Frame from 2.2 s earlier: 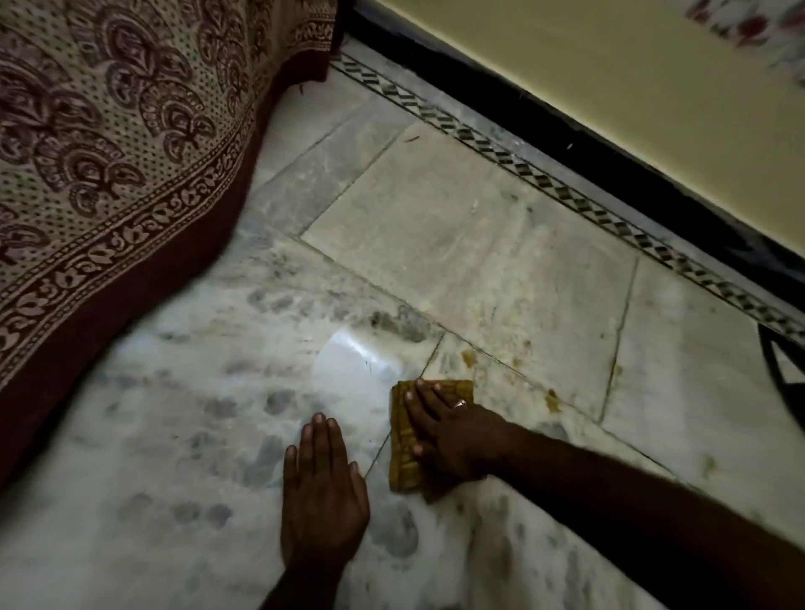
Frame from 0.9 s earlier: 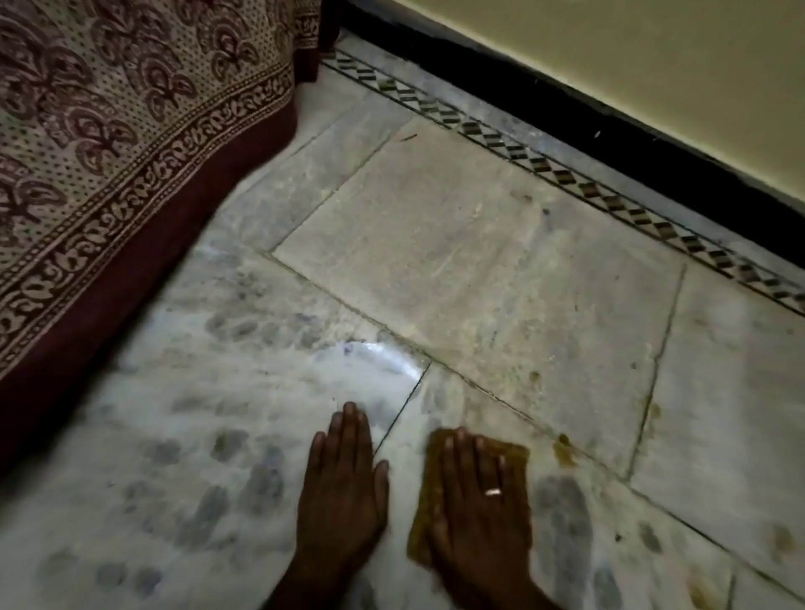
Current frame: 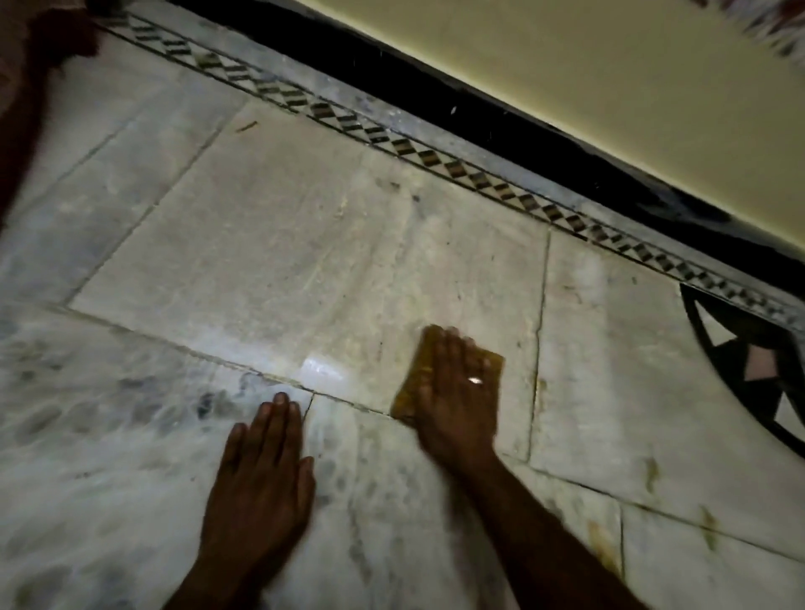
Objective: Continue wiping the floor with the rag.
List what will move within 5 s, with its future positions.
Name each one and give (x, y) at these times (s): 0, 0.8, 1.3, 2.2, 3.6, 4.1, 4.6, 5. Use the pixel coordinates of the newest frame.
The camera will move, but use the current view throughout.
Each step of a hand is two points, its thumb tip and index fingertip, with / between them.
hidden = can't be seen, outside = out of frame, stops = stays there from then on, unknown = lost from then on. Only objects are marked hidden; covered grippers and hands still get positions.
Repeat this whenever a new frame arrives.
yellow patterned rag: (448, 380) (452, 487) (537, 460) (491, 469) outside outside outside outside
left hand: (304, 456)/(285, 406) (364, 438)/(346, 390) (396, 408)/(380, 361) (414, 434)/(415, 388) outside/(456, 573) outside/(468, 567) outside/(491, 580) outside
right hand: (429, 381)/(450, 340) (433, 480)/(455, 433) (518, 449)/(546, 416) (467, 462)/(484, 412) outside outside outside outside

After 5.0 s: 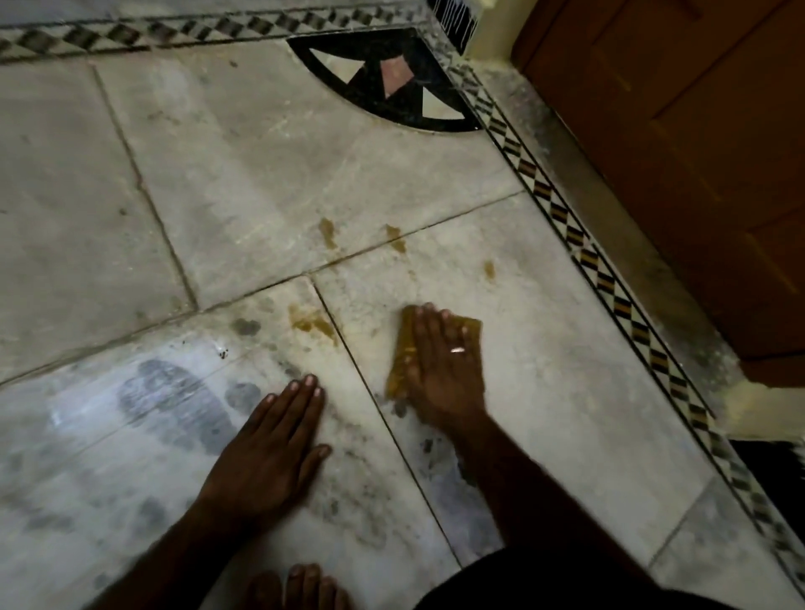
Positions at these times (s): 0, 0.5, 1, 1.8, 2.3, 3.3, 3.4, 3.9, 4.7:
yellow patterned rag: (435, 356) (419, 352) (439, 356) (510, 275) (436, 287) (297, 363) (288, 312) (263, 337) (271, 233)
left hand: (323, 441)/(314, 388) (365, 394)/(361, 351) (392, 363)/(388, 323) (395, 361)/(388, 321) (359, 349)/(352, 308) (237, 371)/(212, 334) (224, 367)/(196, 331) (205, 357)/(180, 319) (215, 281)/(195, 245)
right hand: (414, 361)/(426, 317) (395, 353)/(402, 307) (416, 355)/(423, 311) (494, 272)/(511, 248) (416, 290)/(424, 253) (263, 377)/(246, 330) (266, 322)/(248, 278) (233, 353)/(214, 304) (245, 241)/(231, 198)

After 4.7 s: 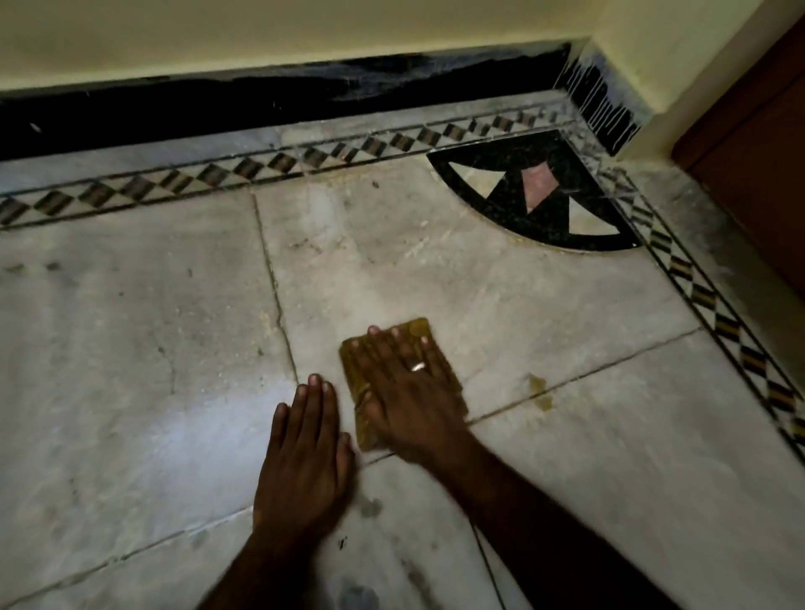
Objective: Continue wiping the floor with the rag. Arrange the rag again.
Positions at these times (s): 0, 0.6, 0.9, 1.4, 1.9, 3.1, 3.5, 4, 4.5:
yellow patterned rag: (401, 382) (438, 432) (571, 362) (409, 452) (420, 345) (323, 586) (328, 605) (436, 537) (372, 578)
left hand: (339, 438)/(323, 390) (349, 441)/(331, 393) (350, 441)/(333, 390) (339, 428)/(325, 386) (296, 426)/(264, 385) (255, 486)/(359, 480) (245, 490)/(364, 487) outside/(428, 529) (356, 501)/(389, 462)
right hand: (373, 389)/(364, 341) (407, 433)/(410, 378) (550, 363)/(566, 325) (375, 462)/(369, 405) (396, 353)/(405, 309) outside/(319, 550) outside/(379, 591) (558, 354)/(523, 344) (402, 473)/(410, 484)

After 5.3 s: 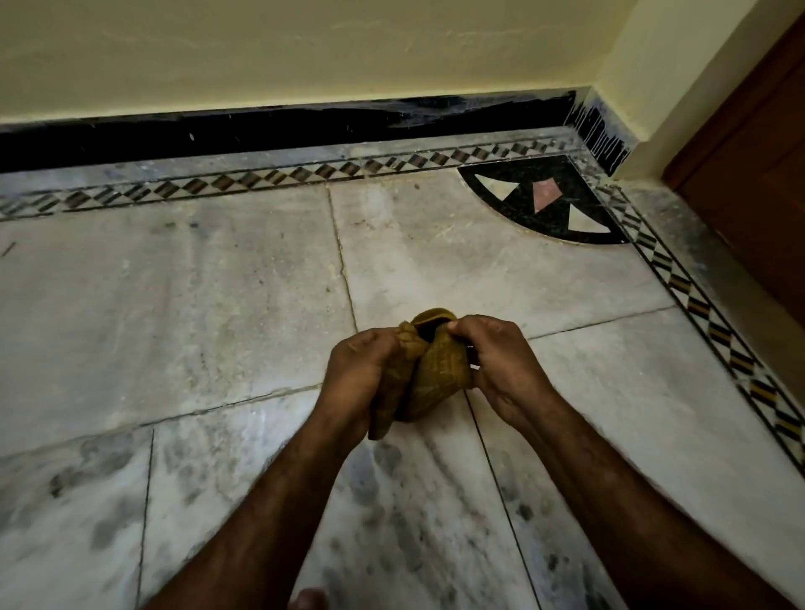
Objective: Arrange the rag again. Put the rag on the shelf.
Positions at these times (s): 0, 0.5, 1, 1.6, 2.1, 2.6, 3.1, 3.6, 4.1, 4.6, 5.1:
yellow patterned rag: (421, 369) (424, 346) (419, 332) (417, 346) (425, 336) (404, 330) (438, 335) (427, 310) (434, 273) outside hidden
left hand: (398, 341)/(411, 337) (337, 334)/(339, 302) (350, 322)/(349, 287) (363, 336)/(347, 325) (376, 370)/(413, 322) (395, 302)/(414, 305) (423, 315)/(447, 273) (399, 330)/(397, 258) (401, 300)/(398, 232) outside unknown
right hand: (450, 325)/(442, 337) (513, 329)/(521, 291) (489, 334)/(491, 303) (473, 326)/(480, 317) (461, 293)/(470, 288) (405, 357)/(403, 327) (458, 309)/(451, 266) (468, 307)/(454, 294) (477, 249)/(477, 246) outside unknown

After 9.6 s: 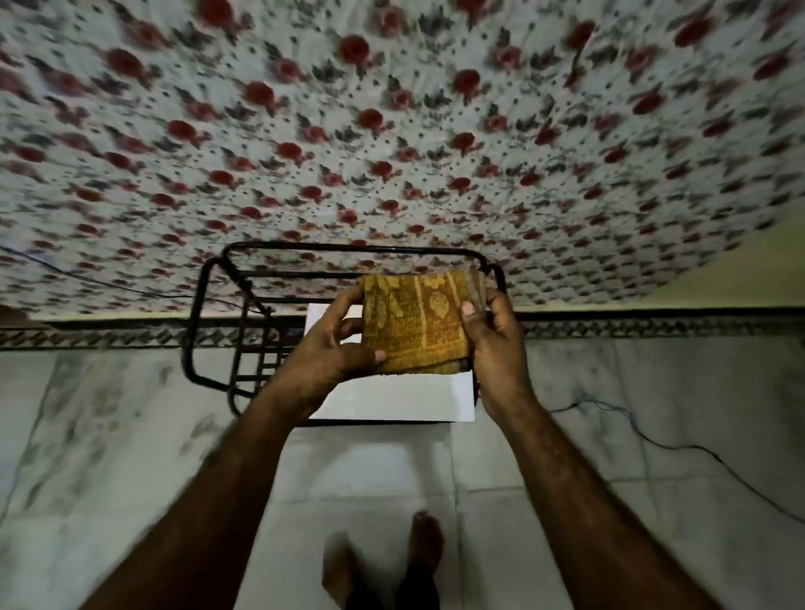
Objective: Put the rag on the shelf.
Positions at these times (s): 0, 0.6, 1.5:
yellow patterned rag: (419, 322) (430, 347) (426, 349)
left hand: (385, 358)/(376, 289) (417, 367)/(410, 328) (415, 358)/(408, 336)
right hand: (463, 302)/(460, 289) (458, 336)/(458, 330) (438, 354)/(446, 337)

